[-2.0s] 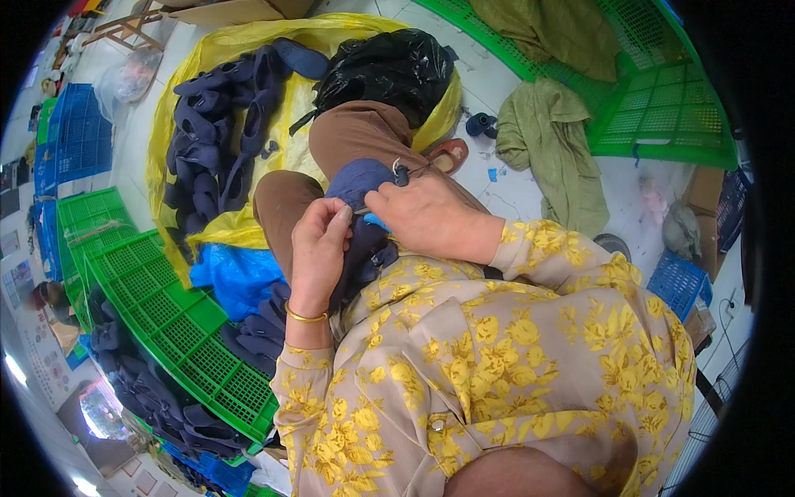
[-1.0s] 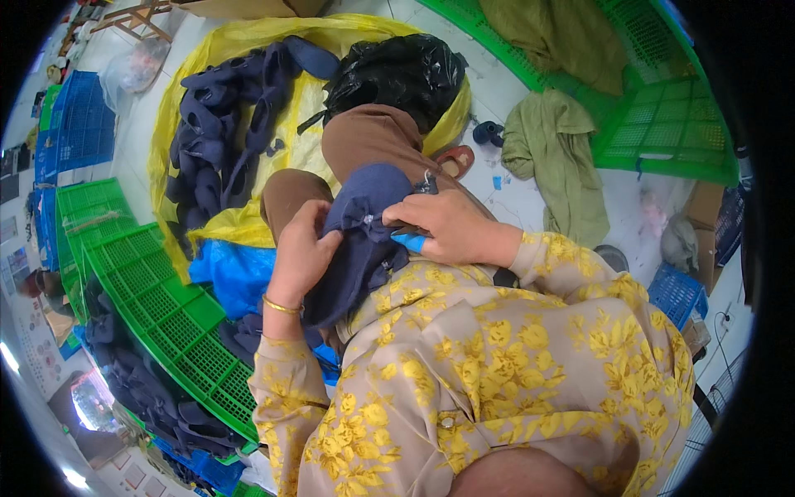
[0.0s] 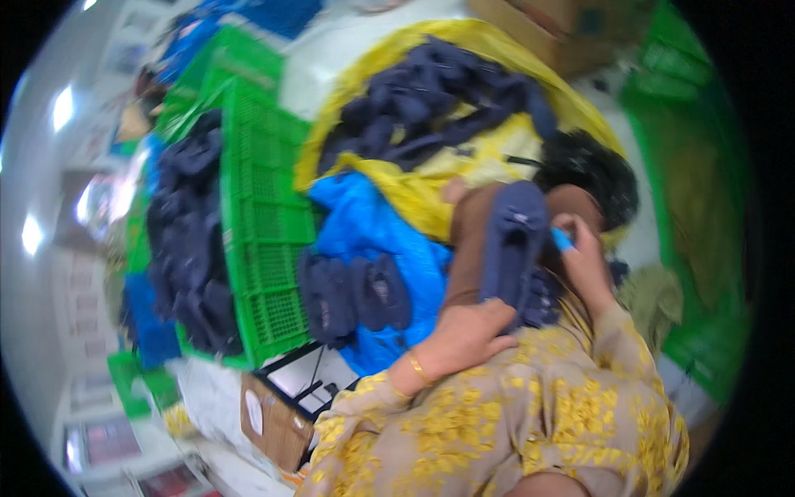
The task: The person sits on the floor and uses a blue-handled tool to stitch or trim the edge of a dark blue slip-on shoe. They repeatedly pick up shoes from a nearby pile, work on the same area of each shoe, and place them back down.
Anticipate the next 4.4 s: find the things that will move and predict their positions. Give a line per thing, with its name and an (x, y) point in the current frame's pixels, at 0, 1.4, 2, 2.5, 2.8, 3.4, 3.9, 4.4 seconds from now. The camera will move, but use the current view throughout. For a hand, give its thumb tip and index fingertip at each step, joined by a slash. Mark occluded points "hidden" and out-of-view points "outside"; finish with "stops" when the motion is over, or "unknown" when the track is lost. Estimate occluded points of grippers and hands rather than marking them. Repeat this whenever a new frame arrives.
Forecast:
navy slip-on shoe: (513, 248) (365, 295) hidden hidden hidden hidden hidden hidden
navy slip-on shoe: hidden (394, 293) (398, 251) (523, 253) (522, 249) (539, 272) (553, 270) (553, 270)
navy fabric bow: hidden hidden hidden hidden hidden (592, 277) (568, 297) (564, 304)
black thread snips: (568, 232) (576, 238) (575, 240) (603, 294) (582, 296) (627, 284) (604, 302) (599, 301)
left hand: (512, 337)/(509, 317) (399, 294)/(390, 294) (388, 234)/(388, 236) (522, 284)/(527, 255) (522, 278)/(516, 261) (539, 278)/(540, 261) (561, 298)/(564, 287) (562, 309)/(562, 297)
right hand: (558, 232)/(559, 225) (569, 233)/(569, 226) (566, 234)/(566, 224) (588, 290)/(590, 287) (563, 328)/(557, 313) (615, 286)/(612, 277) (581, 311)/(588, 288) (580, 308)/(578, 315)

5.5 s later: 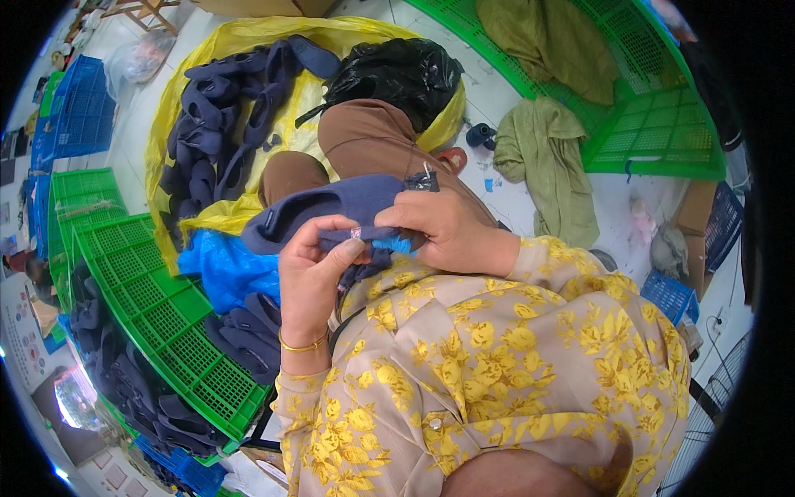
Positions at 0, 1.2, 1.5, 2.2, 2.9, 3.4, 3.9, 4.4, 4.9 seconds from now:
navy fabric bow: (356, 234) (367, 274) (366, 276) (366, 268) (371, 269) (378, 271) (375, 268) (373, 253) (386, 255)
black thread snips: (420, 189) (430, 215) (422, 213) (422, 212) (421, 217) (418, 222) (414, 223) (436, 227) (674, 96)
sewing needle with thread: (370, 237) (382, 268) (378, 268) (374, 260) (379, 262) (385, 262) hidden hidden hidden
left hand: (356, 240)/(352, 223) (366, 285)/(357, 270) (368, 285)/(356, 270) (371, 273)/(357, 257) (374, 276)/(366, 256) (380, 276)/(375, 258) (388, 272)/(387, 253) (389, 253)/(387, 237) (379, 253)/(379, 251)
right hand: (390, 239)/(383, 222) (437, 269)/(397, 261) (432, 263)/(390, 262) (437, 255)/(386, 254) (426, 259)/(390, 256) (412, 266)/(399, 254) (405, 272)/(386, 259) (416, 268)/(394, 264) (671, 73)/(665, 68)

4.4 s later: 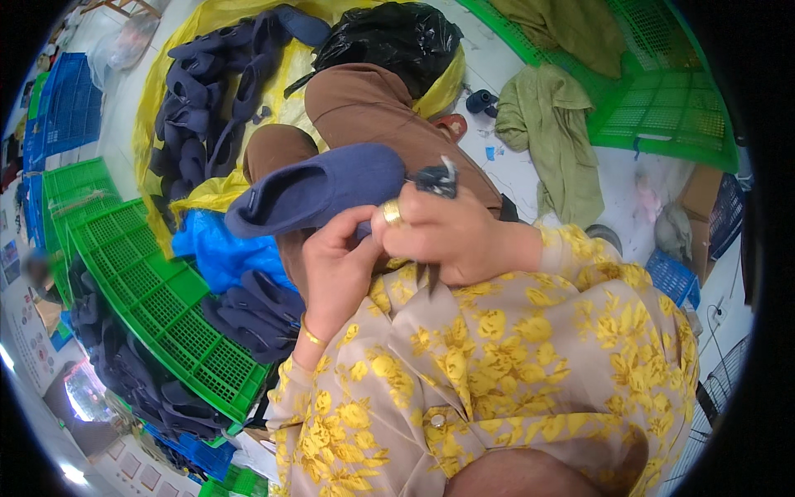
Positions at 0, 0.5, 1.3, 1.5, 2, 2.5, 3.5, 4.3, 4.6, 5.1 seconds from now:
navy fabric bow: (364, 231) (378, 233) (365, 193) (359, 173) (338, 154) (337, 177) (349, 188) (337, 191) stops
black thread snips: (432, 205) (690, 77) (418, 189) (411, 167) (382, 139) (380, 167) (376, 171) (373, 191) (386, 184) (384, 194)
sewing needle with thread: hidden hidden (387, 190) (398, 154) hidden hidden hidden (349, 193) stops
left hand: (382, 231)/(380, 213) (370, 232)/(371, 229) (344, 184)/(357, 197) (295, 183)/(297, 178) (316, 195)/(327, 193) (300, 194)/(320, 195) (339, 173)/(331, 207) (336, 191)/(335, 194) (332, 195)/(333, 193) (332, 198)/(335, 190)
right hand: (410, 249)/(385, 248) (687, 53)/(681, 47) (406, 192)/(395, 173) (382, 183)/(381, 178) (358, 157)/(356, 158) (358, 179)/(362, 181) (366, 184)/(368, 174) (366, 200)/(370, 191) (378, 191)/(374, 183) (386, 204)/(365, 190)

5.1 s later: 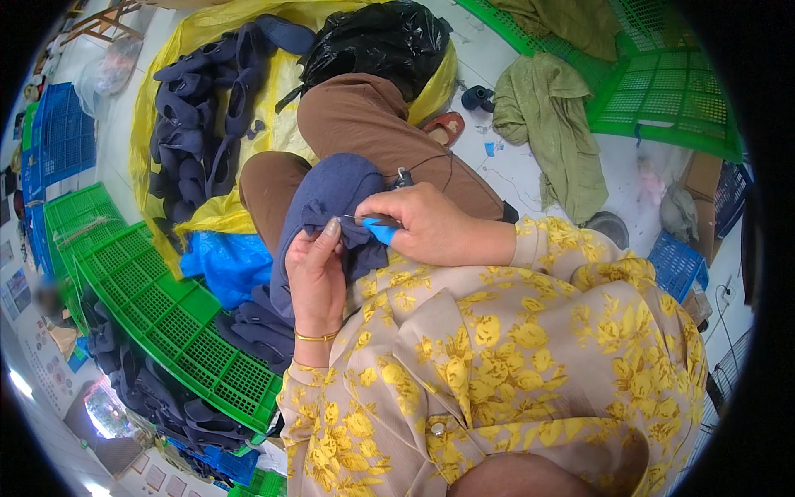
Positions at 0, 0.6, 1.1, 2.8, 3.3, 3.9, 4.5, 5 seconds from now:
navy fabric bow: (335, 222) (336, 226) (340, 228) (354, 231) (352, 233) (354, 232) (357, 227) (354, 224)
black thread snips: (383, 217) (384, 214) (388, 207) hidden (399, 225) (397, 227) (406, 183) (371, 229)
sewing needle with thread: (349, 217) (346, 219) hidden hidden (364, 222) (363, 226) hidden hidden
left hand: (331, 227)/(333, 218) (332, 228)/(333, 216) (337, 228)/(340, 210) (356, 226)/(364, 226) (350, 232)/(360, 216) (352, 232)/(363, 218) (360, 229)/(360, 225) (360, 233)/(357, 231)
right hand: (386, 228)/(363, 215) (373, 222)/(356, 214) (369, 223)/(363, 214) unknown

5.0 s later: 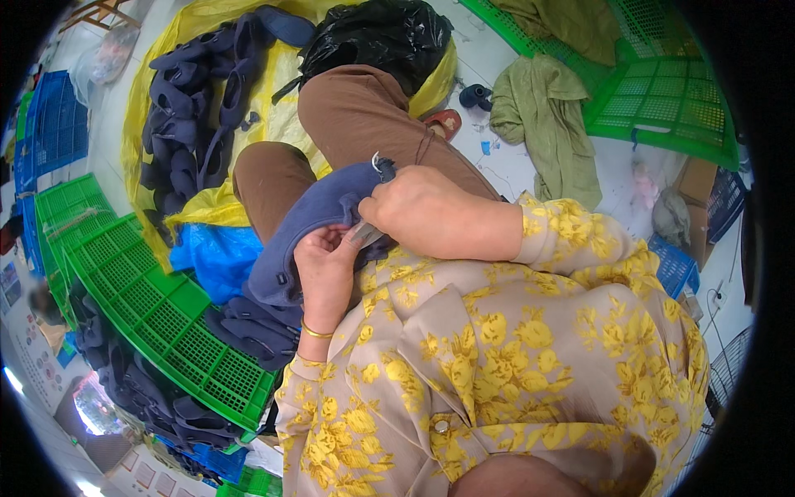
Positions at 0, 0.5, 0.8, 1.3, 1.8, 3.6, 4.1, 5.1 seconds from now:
navy slip-on shoe: (311, 217) (309, 214) (308, 213) (309, 211) (306, 219) (263, 217) (275, 214) (293, 206)
navy fabric bow: (352, 217) (369, 213) (369, 210) (355, 207) (361, 205) hidden (318, 269) (332, 273)
black thread snips: (370, 224) (385, 195) (388, 185) (368, 197) (369, 183) hidden (339, 250) (350, 245)
sewing needle with thread: hidden (369, 206) (370, 202) hidden hidden hidden (320, 261) (334, 268)
left hand: (358, 228)/(355, 226) (347, 223)/(352, 215) (352, 218)/(362, 206) (350, 215)/(354, 203) (351, 217)/(355, 204) (303, 277)/(295, 267) (323, 279)/(308, 275) (329, 280)/(322, 272)
right hand: (387, 219)/(384, 213) (395, 194)/(367, 199) (388, 195)/(365, 197) (373, 207)/(371, 183) (372, 189)/(345, 168) unknown

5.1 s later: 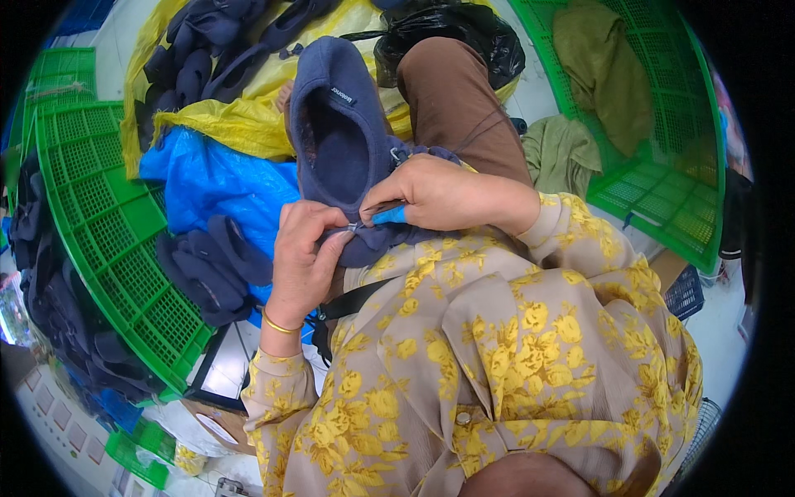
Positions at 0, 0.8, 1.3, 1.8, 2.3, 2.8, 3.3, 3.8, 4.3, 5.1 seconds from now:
navy slip-on shoe: (340, 143) (343, 142) (345, 135) (340, 132) (340, 141) (338, 142) (338, 142) (323, 140) stops
navy fabric bow: (353, 229) (357, 224) (355, 225) (358, 219) (361, 214) (362, 212) (363, 213) (354, 212) (355, 225) (359, 205)
black thread snips: (386, 205) (385, 204) (373, 214) (385, 188) (395, 188) (388, 200) (374, 193) (365, 195) (348, 215) (424, 85)
sewing needle with thread: (359, 224) (364, 219) (364, 212) (365, 204) (366, 195) (369, 205) hidden hidden hidden hidden
left hand: (345, 235)/(343, 224) (353, 231)/(350, 220) (356, 223)/(357, 211) (354, 217)/(351, 206) (353, 225)/(346, 216) (354, 224)/(345, 214) (351, 224)/(348, 215) (345, 222)/(340, 215) (346, 228)/(344, 219) (350, 220)/(346, 212)
right hand: (380, 220)/(368, 216) (396, 206)/(371, 207) (383, 219)/(364, 203) (376, 227)/(358, 233) (393, 199)/(380, 191) (406, 207)/(385, 200) (392, 199)/(374, 193) (378, 196)/(353, 194) (362, 211)/(340, 194) (383, 109)/(373, 104)

